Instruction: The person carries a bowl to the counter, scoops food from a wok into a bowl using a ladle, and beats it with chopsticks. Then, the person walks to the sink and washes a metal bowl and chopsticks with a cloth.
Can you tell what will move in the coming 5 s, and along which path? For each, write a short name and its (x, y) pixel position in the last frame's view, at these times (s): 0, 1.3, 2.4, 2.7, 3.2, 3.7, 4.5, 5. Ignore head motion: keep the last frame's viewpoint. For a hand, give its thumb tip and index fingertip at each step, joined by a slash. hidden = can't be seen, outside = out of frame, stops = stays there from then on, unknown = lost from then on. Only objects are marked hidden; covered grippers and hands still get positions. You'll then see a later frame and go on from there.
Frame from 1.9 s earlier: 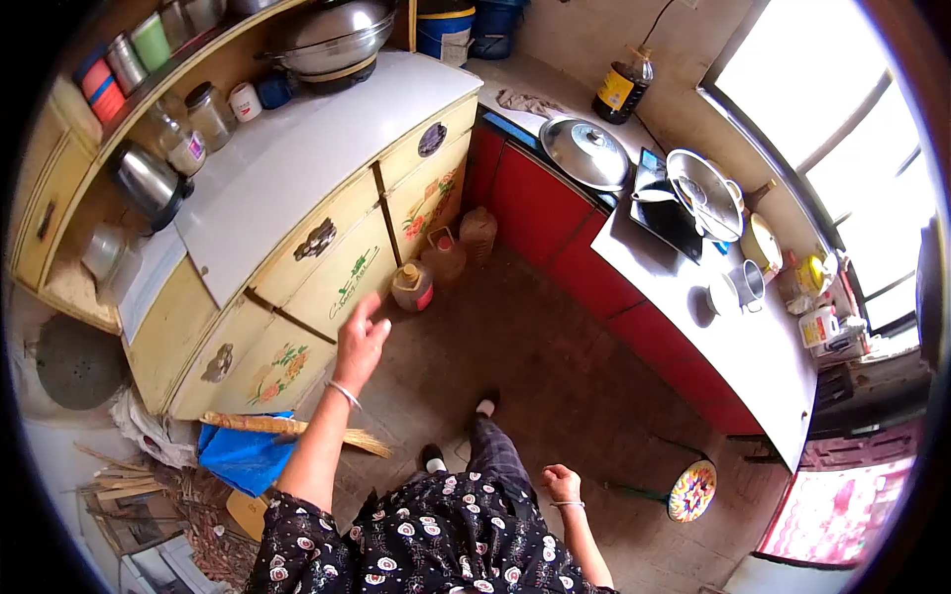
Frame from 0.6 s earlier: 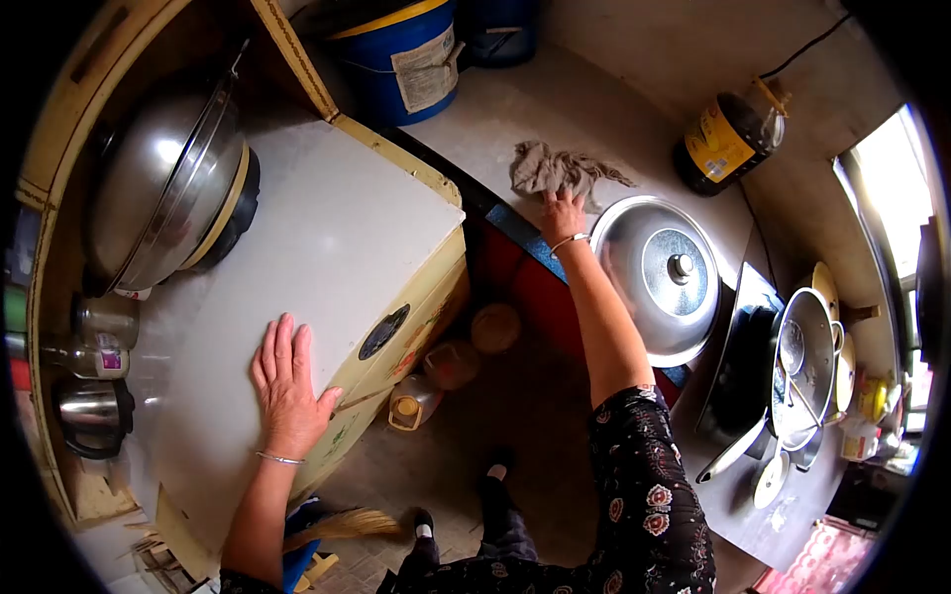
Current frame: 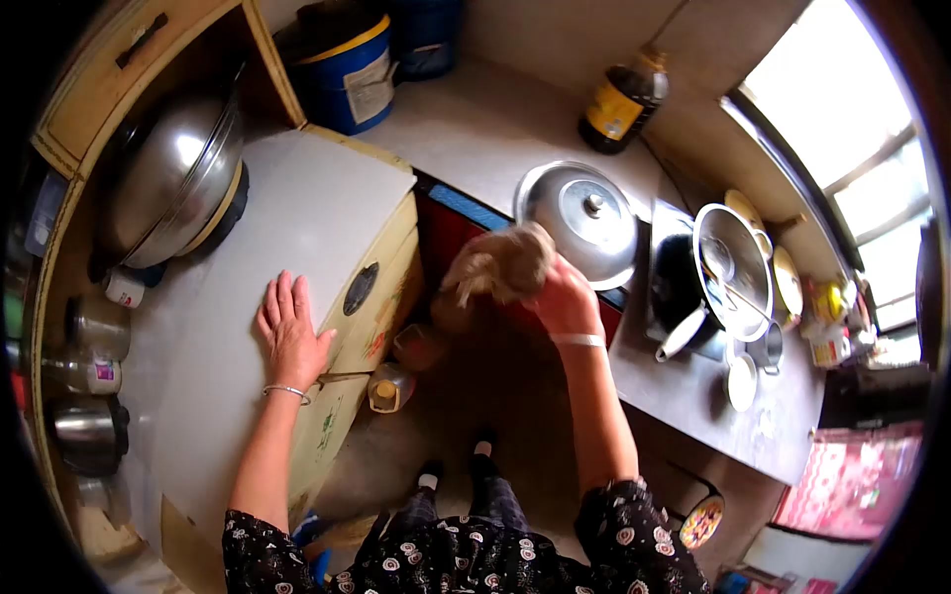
left hand: (328, 336)/(298, 282) (532, 570)/(552, 551) outside outside outside outside outside unknown
right hand: (548, 267)/(540, 263) outside outside outside outside unknown

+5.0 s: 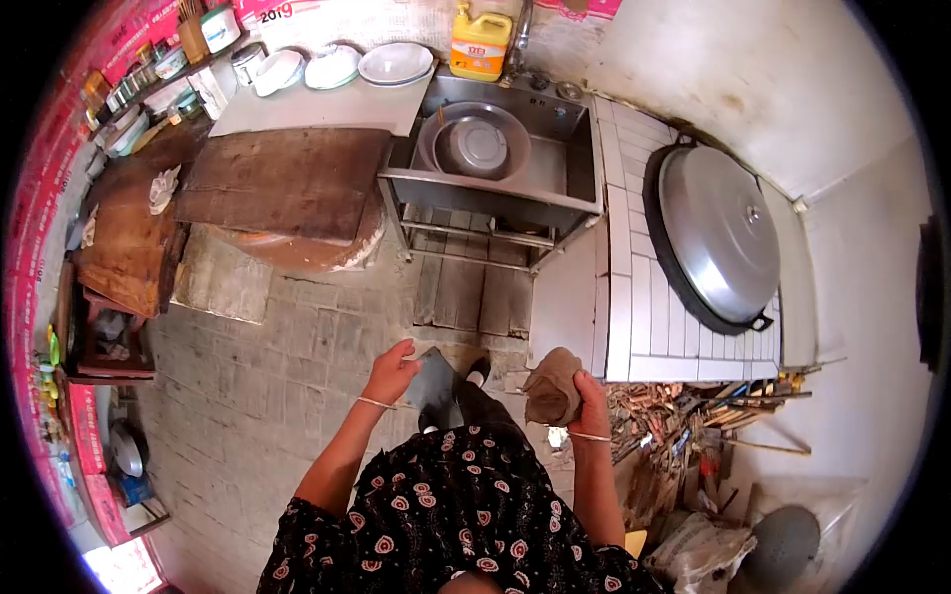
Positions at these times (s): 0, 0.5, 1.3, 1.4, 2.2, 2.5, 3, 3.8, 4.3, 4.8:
gray-brown dishcloth: (553, 388) (561, 240) (539, 151) (539, 150) (547, 151) (539, 159) (529, 160) (546, 149) (549, 149) (533, 124)
small steel bowl: (477, 146) (477, 146) (473, 131) (476, 127) (513, 131) (498, 133) (478, 125) (493, 122) (484, 118) (503, 132)
left hand: (417, 365)/(410, 341) (440, 215)/(430, 204) (456, 136)/(440, 136) (462, 130)/(449, 134) (518, 141)/(518, 135) (491, 116)/(472, 112) (463, 149)/(441, 134) (486, 150)/(460, 127) (473, 144)/(450, 120) (480, 147)/(477, 147)
right hand: (580, 375)/(566, 366) (581, 225)/(567, 226) (555, 141)/(547, 149) (554, 140)/(546, 147) (545, 129)/(544, 147) (529, 141)/(528, 152) (525, 149)/(518, 160) (547, 141)/(541, 147) (554, 140)/(548, 146) (536, 115)/(529, 122)

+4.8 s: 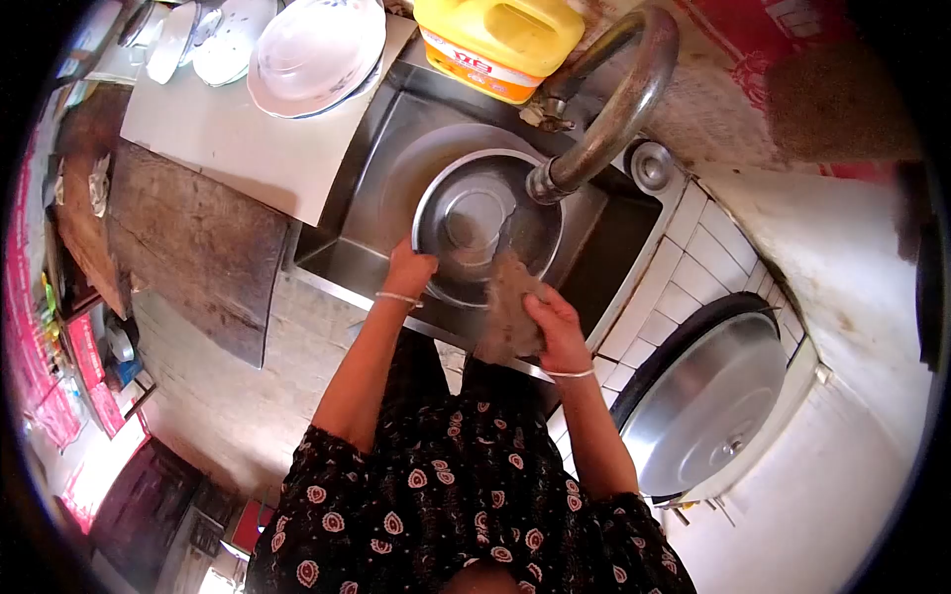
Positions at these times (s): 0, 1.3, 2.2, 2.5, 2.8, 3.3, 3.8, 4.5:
gray-brown dishcloth: (508, 310) (437, 266) (443, 287) (464, 280) (491, 264) (493, 264) (481, 248) hidden
small steel bowl: (486, 227) (474, 248) (434, 265) (396, 273) (382, 269) (381, 248) (384, 243) (439, 218)
bunch of wooden chopsticks: (484, 197) (484, 197) (484, 197) (484, 197) (484, 197) (484, 197) (476, 219) (501, 253)
left hand: (431, 260)/(433, 241) (422, 270)/(411, 248) (377, 281)/(372, 244) (347, 294)/(340, 258) (336, 296)/(327, 262) (339, 277)/(327, 246) (342, 275)/(329, 240) (402, 244)/(375, 228)
right hand: (522, 296)/(512, 283) (444, 326)/(443, 315) (494, 317)/(483, 302) (520, 296)/(512, 276) (525, 264)/(530, 245) (502, 239)/(498, 210) (498, 243)/(500, 235) (499, 260)/(488, 269)

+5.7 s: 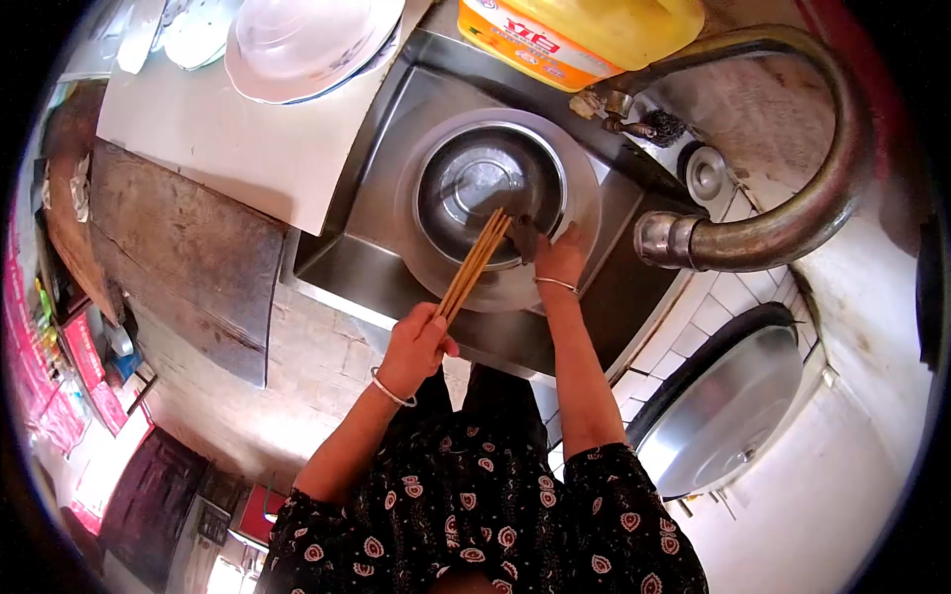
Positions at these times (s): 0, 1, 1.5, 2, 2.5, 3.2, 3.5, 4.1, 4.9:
gray-brown dishcloth: (525, 238) (526, 278) (486, 266) (469, 236) (494, 238) (506, 238) (511, 238) (522, 255) (478, 269)
small steel bowl: (490, 195) (489, 226) (493, 202) (495, 192) (500, 195) (444, 210) (454, 213) (499, 205) (499, 205)
bunch of wooden chopsticks: (473, 267) (421, 236) (488, 227) (475, 172) (439, 165) (514, 191) (473, 180) (513, 261) (491, 277)
left hand: (442, 317)/(450, 324) (402, 316)/(411, 322) (455, 283)/(446, 281) (441, 222)/(432, 210) (432, 218)/(419, 205) (430, 245)/(427, 240) (422, 238)/(413, 228) (489, 315)/(485, 329) (477, 325)/(471, 329)
right hand: (539, 231)/(567, 223) (532, 271)/(527, 276) (496, 281)/(498, 292) (469, 275)/(482, 257) (518, 261)/(521, 253) (531, 212)/(532, 189) (511, 236)/(519, 217) (498, 251)/(504, 244) (473, 274)/(484, 237)

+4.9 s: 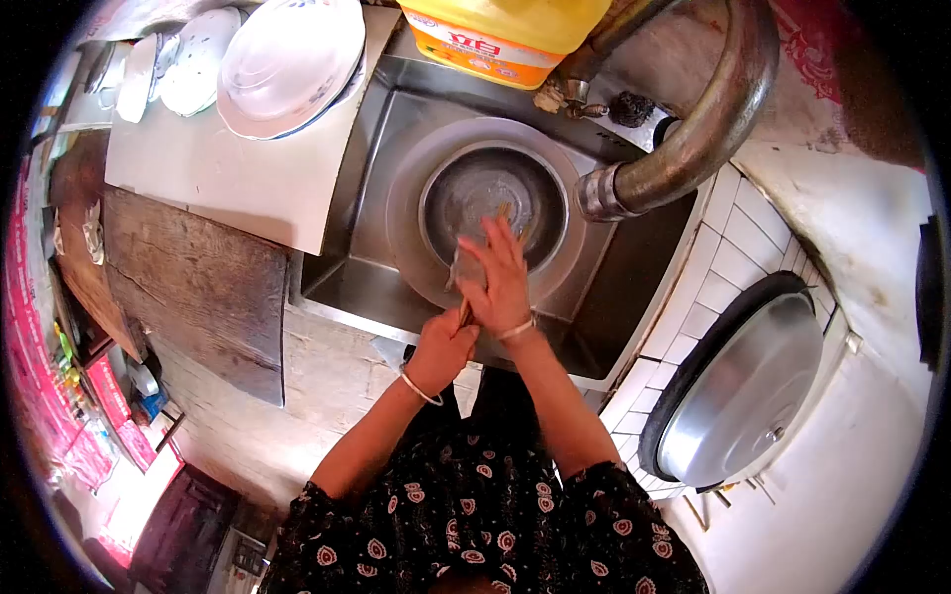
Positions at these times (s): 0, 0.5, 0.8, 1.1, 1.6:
gray-brown dishcloth: (468, 270) (509, 231) (465, 257) (517, 194) (484, 259)
bunch of wooden chopsticks: (478, 275) (450, 256) (474, 228) (481, 272) (480, 230)
left hand: (474, 325)/(469, 329) (436, 315)/(441, 324) (462, 290)/(467, 303) (463, 340)/(463, 355) (465, 297)/(465, 313)
right hand: (464, 275)/(470, 239) (508, 198)/(520, 192) (460, 251)/(453, 250) (495, 191)/(494, 193) (469, 239)/(463, 241)

